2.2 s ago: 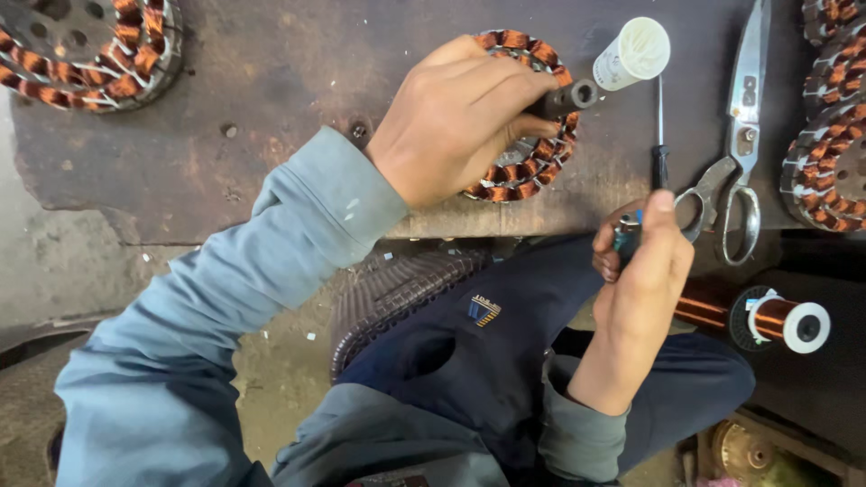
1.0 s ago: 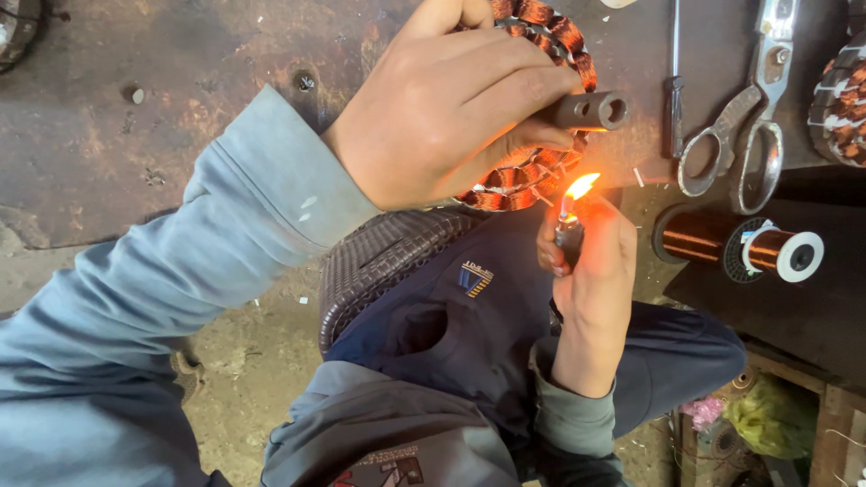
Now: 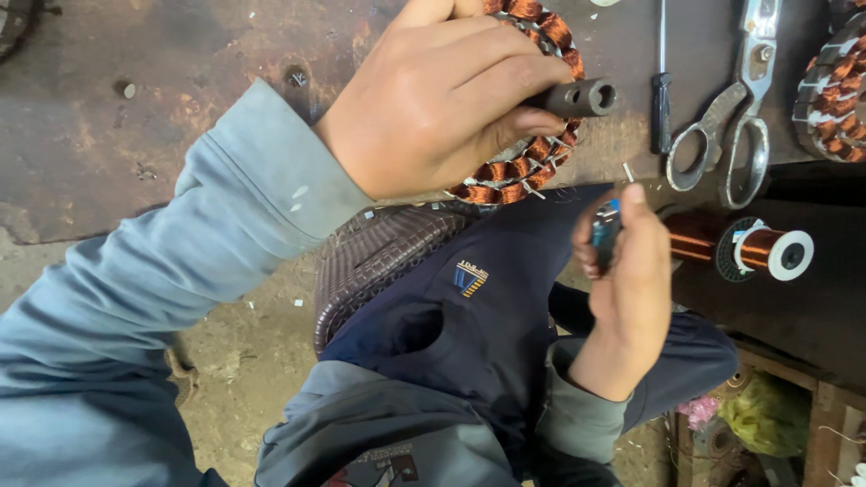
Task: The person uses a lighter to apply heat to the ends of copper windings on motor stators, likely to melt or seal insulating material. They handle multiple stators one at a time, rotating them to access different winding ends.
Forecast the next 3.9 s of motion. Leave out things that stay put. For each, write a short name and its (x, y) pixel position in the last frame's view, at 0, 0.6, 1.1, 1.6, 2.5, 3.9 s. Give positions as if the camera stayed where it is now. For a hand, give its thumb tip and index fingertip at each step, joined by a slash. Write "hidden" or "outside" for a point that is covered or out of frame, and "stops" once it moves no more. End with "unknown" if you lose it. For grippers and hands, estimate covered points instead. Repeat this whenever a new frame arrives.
blue-green lighter: (605, 233) (560, 227) (607, 235) (634, 258) (535, 215) (521, 227)
copper-wound stator with shaft: (498, 103) (494, 107) (522, 100) (522, 100) hidden (507, 126)
left hand: (519, 135)/(542, 79) (509, 128)/(534, 70) (580, 269)/(581, 231) (605, 291)/(606, 267) unknown
right hand: (645, 189)/(595, 229) (589, 186)/(549, 240) (648, 200)/(591, 239) (683, 235)/(608, 253) (563, 180)/(522, 219) (539, 188)/(516, 244)

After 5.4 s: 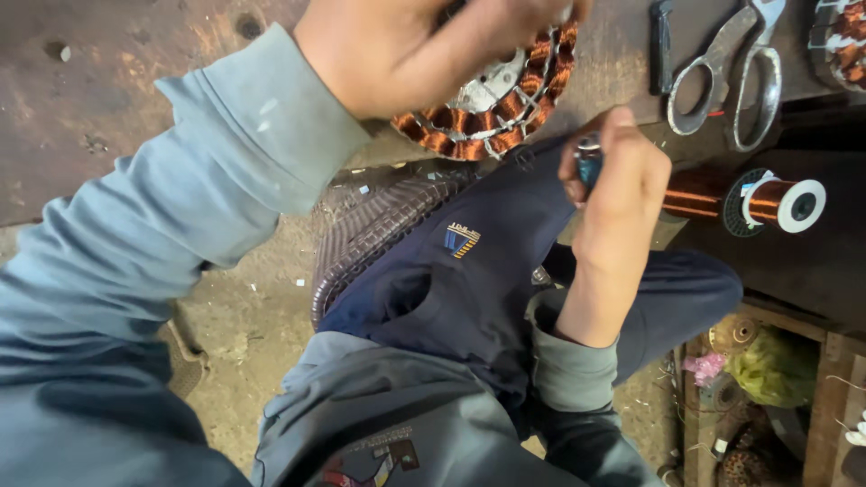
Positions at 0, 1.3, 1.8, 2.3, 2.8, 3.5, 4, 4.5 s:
blue-green lighter: (589, 162) (578, 163) (643, 154) (611, 180) (574, 185) (571, 184) (559, 185) (618, 190)
copper-wound stator with shaft: (484, 70) (489, 94) (488, 95) (489, 92) (482, 102) (480, 105) (479, 102) (474, 97)
left hand: (501, 25)/(515, 30) (510, 62)/(580, 54) (497, 65)/(567, 55) (513, 66)/(579, 40) (504, 78)/(581, 59) (507, 86)/(589, 63) (500, 76)/(583, 62) (500, 72)/(578, 58)
right hand: (626, 116)/(584, 156) (627, 120)/(608, 106) (735, 104)/(665, 108) (659, 134)/(623, 138) (607, 132)/(602, 146) (605, 139)/(604, 141) (602, 130)/(590, 133) (674, 138)/(629, 164)

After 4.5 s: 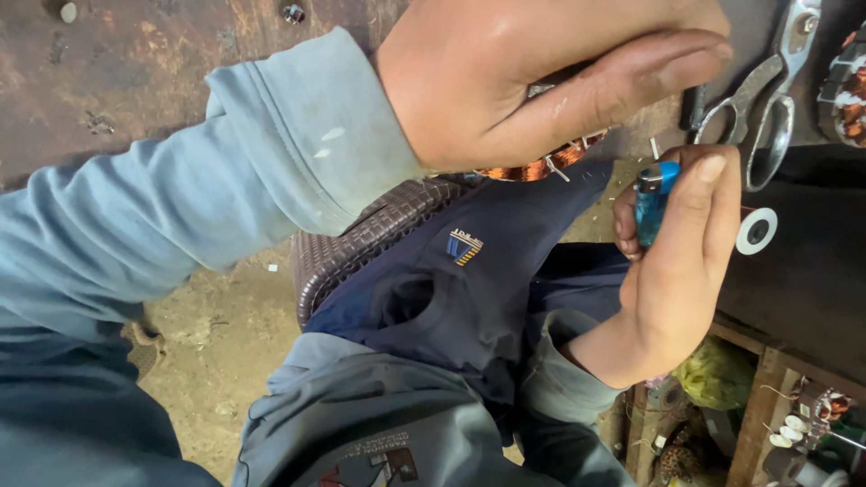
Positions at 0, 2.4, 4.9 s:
blue-green lighter: (652, 203) (584, 201) (535, 266)
copper-wound stator with shaft: (534, 92) (527, 66) (506, 83)
left hand: (597, 67)/(681, 62) (647, 11)/outside (624, 50)/outside
right hand: (721, 156)/(665, 178) (540, 176)/(568, 150) (485, 195)/(515, 200)

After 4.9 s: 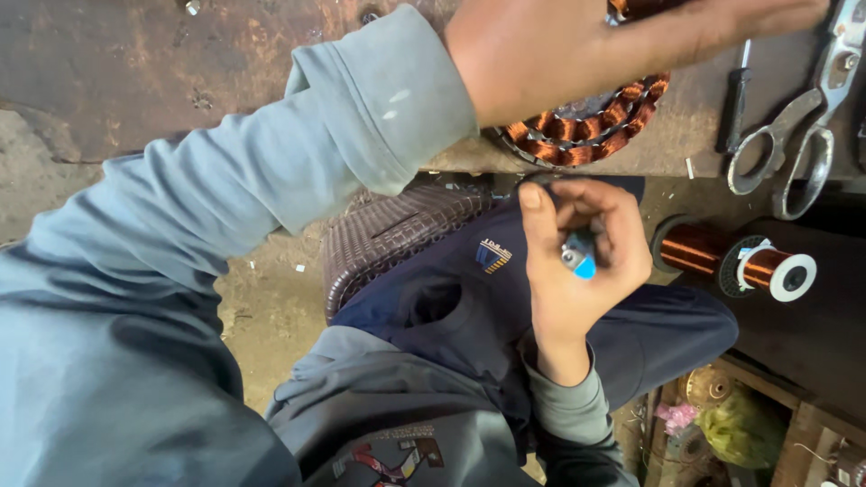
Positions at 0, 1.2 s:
blue-green lighter: (578, 256) (644, 241)
right hand: (535, 187)/(563, 193) (611, 179)/(611, 185)

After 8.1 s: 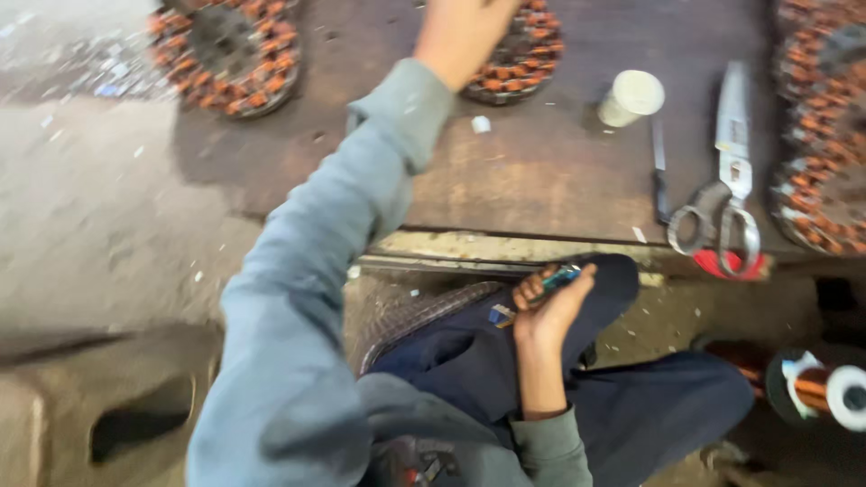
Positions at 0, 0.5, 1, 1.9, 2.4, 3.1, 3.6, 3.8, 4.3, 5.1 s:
blue-green lighter: (559, 279) (550, 278) (559, 284) (535, 291) (545, 283) (538, 279) (537, 278) (559, 296) (530, 301) (518, 287)
copper-wound stator with shaft: (226, 46) (226, 46) (262, 73) (528, 199) (518, 195) (509, 188) (507, 190) (507, 186) (501, 190) (497, 193)
right hand: (597, 270)/(549, 277) (595, 262)/(547, 273) (602, 275)/(552, 284) (562, 261)/(525, 287) (574, 253)/(538, 277) (566, 251)/(532, 263) (568, 251)/(524, 277) (605, 262)/(547, 292) (558, 267)/(524, 290) (545, 262)/(510, 273)

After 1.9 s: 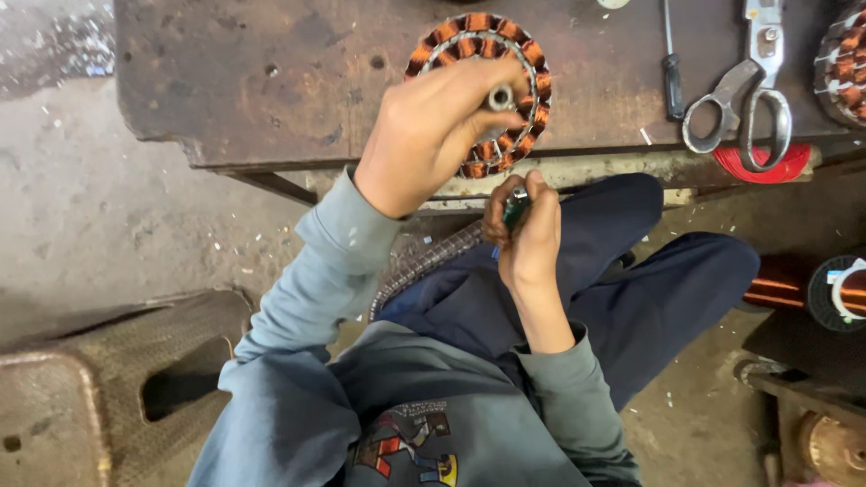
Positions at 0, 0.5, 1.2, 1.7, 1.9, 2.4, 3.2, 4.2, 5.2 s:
blue-green lighter: (514, 211) (524, 200) (517, 198) (515, 197) (540, 213) (510, 222) (495, 208) (522, 211) (516, 199)
copper-wound stator with shaft: (479, 95) (469, 92) (461, 88) (460, 91) (460, 87) (455, 93) (453, 99) (449, 99) (462, 91)
left hand: (510, 115)/(515, 72) (504, 106)/(517, 51) (499, 106)/(509, 44) (491, 104)/(507, 48) (497, 107)/(508, 51) (494, 101)/(486, 55) (496, 106)/(501, 63) (477, 108)/(492, 60) (484, 124)/(501, 75)
right hand: (540, 175)/(504, 208) (553, 164)/(517, 195) (544, 163)/(510, 182) (545, 162)/(503, 198) (585, 168)/(529, 211) (537, 182)/(504, 211) (522, 177)/(487, 194) (560, 174)/(512, 212) (541, 170)/(515, 207)

